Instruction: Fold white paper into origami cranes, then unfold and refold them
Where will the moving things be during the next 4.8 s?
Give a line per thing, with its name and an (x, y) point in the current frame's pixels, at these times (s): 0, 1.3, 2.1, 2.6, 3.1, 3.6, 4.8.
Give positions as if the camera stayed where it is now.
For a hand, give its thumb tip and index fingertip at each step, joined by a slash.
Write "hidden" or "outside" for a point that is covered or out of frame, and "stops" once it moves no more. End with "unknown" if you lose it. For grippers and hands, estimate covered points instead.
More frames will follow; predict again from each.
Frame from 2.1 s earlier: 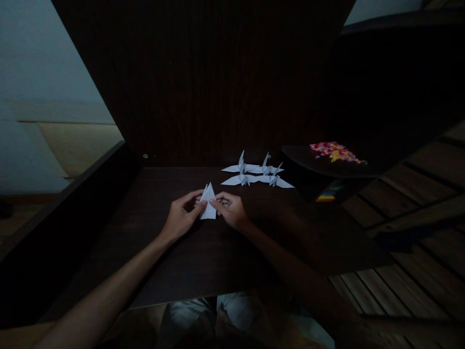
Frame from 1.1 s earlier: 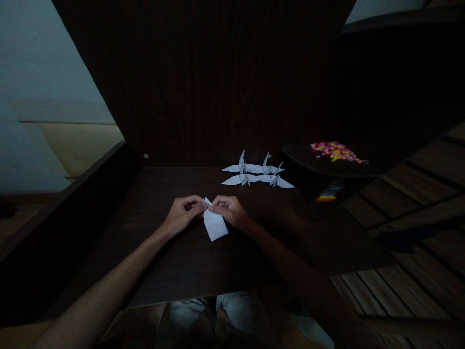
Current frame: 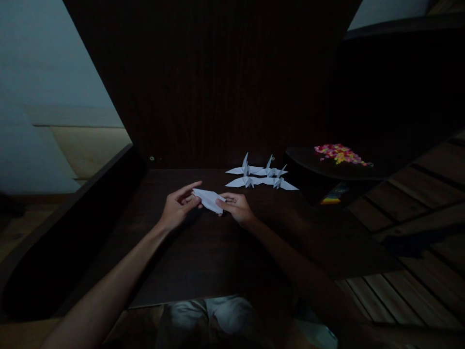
left hand: (202, 198)/(201, 184) (199, 194)/(201, 189) (198, 195)/(199, 192) (199, 196)/(200, 188) (202, 196)/(196, 187) (205, 196)/(201, 195) (207, 197)/(203, 197)
right hand: (215, 202)/(215, 200) (215, 204)/(208, 196) (213, 207)/(208, 196) (211, 207)/(208, 199) (210, 213)/(209, 199) (210, 210)/(211, 194) (210, 208)/(209, 195)

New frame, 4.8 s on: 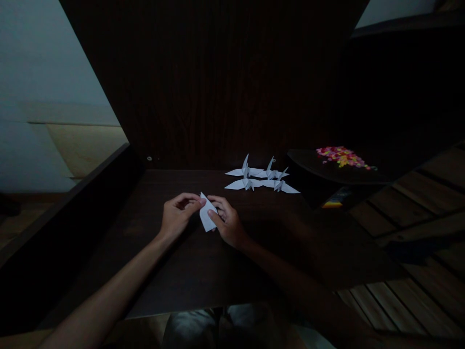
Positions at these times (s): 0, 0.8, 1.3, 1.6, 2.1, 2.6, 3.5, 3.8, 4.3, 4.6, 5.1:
white origami paper crane: (209, 213) (208, 215) (207, 215) (206, 217) (207, 219) (209, 221) (216, 214) (215, 216) (214, 222) stops
left hand: (205, 201)/(201, 200) (206, 203)/(199, 193) (207, 202)/(199, 197) (207, 204)/(190, 198) (206, 204)/(197, 189) (210, 207)/(202, 189) (215, 213)/(217, 201) (214, 215)/(219, 205) (214, 218)/(220, 207) (216, 223)/(220, 213) (217, 230)/(217, 214)
right hand: (209, 212)/(207, 198) (209, 211)/(206, 202) (209, 212)/(205, 203) (206, 215)/(203, 208) (207, 215)/(206, 212) (207, 213)/(209, 214) (218, 201)/(219, 210) (217, 200)/(218, 212) (217, 201)/(220, 212) (216, 201)/(222, 215) (217, 201)/(223, 216)

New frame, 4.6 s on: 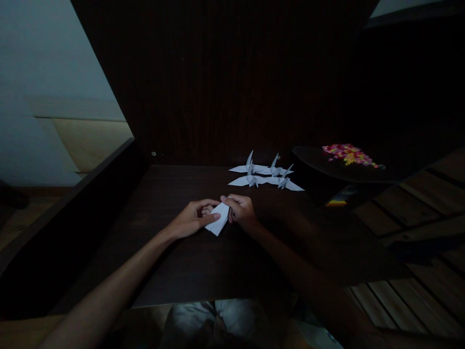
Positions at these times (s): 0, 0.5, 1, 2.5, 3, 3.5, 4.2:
white origami paper crane: (218, 218) (218, 218) (212, 201) (215, 208) (214, 207) (213, 206) (217, 194)
left hand: (221, 218)/(224, 208) (222, 225)/(222, 210) (216, 205)/(213, 203) (217, 207)/(212, 210) (215, 203)/(211, 208) (214, 202)/(211, 202) (216, 207)/(211, 186)
right hand: (221, 197)/(226, 210) (222, 196)/(227, 212) (217, 203)/(220, 210) (218, 205)/(221, 211) (216, 207)/(220, 212) (216, 205)/(219, 212) (219, 203)/(223, 186)

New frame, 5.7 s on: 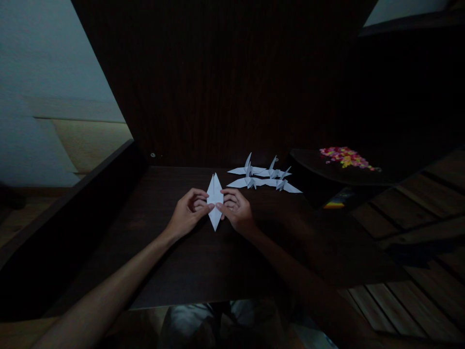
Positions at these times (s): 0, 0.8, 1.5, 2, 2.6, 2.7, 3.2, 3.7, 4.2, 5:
white origami paper crane: (215, 202) (215, 201) (215, 193) (214, 200) (212, 208) (211, 202) (211, 199) (212, 201) (213, 205) (213, 217)
left hand: (213, 207)/(207, 198) (215, 208)/(207, 193) (212, 206)/(212, 198) (205, 209)/(211, 201) (208, 207)/(210, 206) (209, 205)/(209, 202) (213, 202)/(209, 198) (213, 204)/(212, 203) (215, 206)/(212, 206) (216, 218)/(216, 217)
right hand: (217, 205)/(221, 193) (215, 207)/(223, 201) (217, 207)/(217, 201) (224, 209)/(216, 200) (223, 207)/(215, 206) (220, 207)/(216, 205) (213, 209)/(219, 208) (217, 201)/(220, 211) (216, 205)/(221, 213) (225, 205)/(222, 199)

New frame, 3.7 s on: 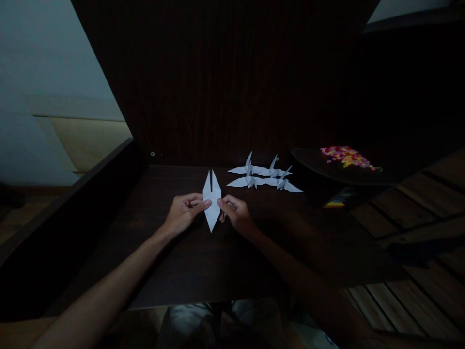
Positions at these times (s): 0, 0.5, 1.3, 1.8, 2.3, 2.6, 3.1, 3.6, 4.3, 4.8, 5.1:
white origami paper crane: (212, 201) (213, 204) (213, 216) (208, 221) (208, 218) (208, 218) (206, 213) (211, 196) (212, 200) (207, 205) (207, 203)
left hand: (214, 204)/(212, 203) (215, 206)/(213, 205) (217, 218)/(216, 216) (220, 217)/(215, 217) (219, 212)/(215, 211) (219, 210)/(215, 209) (214, 205)/(211, 206) (209, 203)/(211, 202) (211, 205)/(211, 202) (208, 195)/(204, 194) (205, 193)/(202, 195)
right hand: (217, 201)/(220, 210) (216, 205)/(222, 212) (226, 204)/(222, 198) (220, 211)/(221, 208) (219, 203)/(222, 204) (221, 201)/(227, 196) (218, 208)/(220, 197) (223, 195)/(220, 200) (218, 200)/(218, 199) (215, 209)/(214, 204) (218, 209)/(215, 208)

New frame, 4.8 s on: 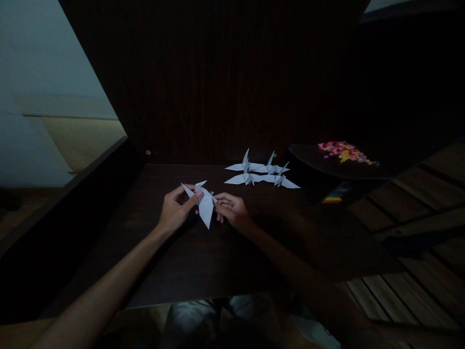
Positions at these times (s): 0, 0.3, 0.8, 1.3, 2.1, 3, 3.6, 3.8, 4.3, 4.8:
white origami paper crane: (204, 203) (205, 202) (208, 196) (210, 197) (216, 208) (218, 206) stops
left hand: (204, 193)/(201, 192) (202, 191)/(198, 193) (200, 194)/(200, 186) (210, 201)/(208, 204) (214, 209)/(213, 216) stops
right hand: (212, 207)/(211, 202) (215, 207)/(213, 205) (215, 201)/(216, 203) (217, 206)/(218, 202) (213, 200)/(219, 207) (218, 197)/(220, 202) (220, 195)/(222, 201) (220, 195)/(223, 200) stops

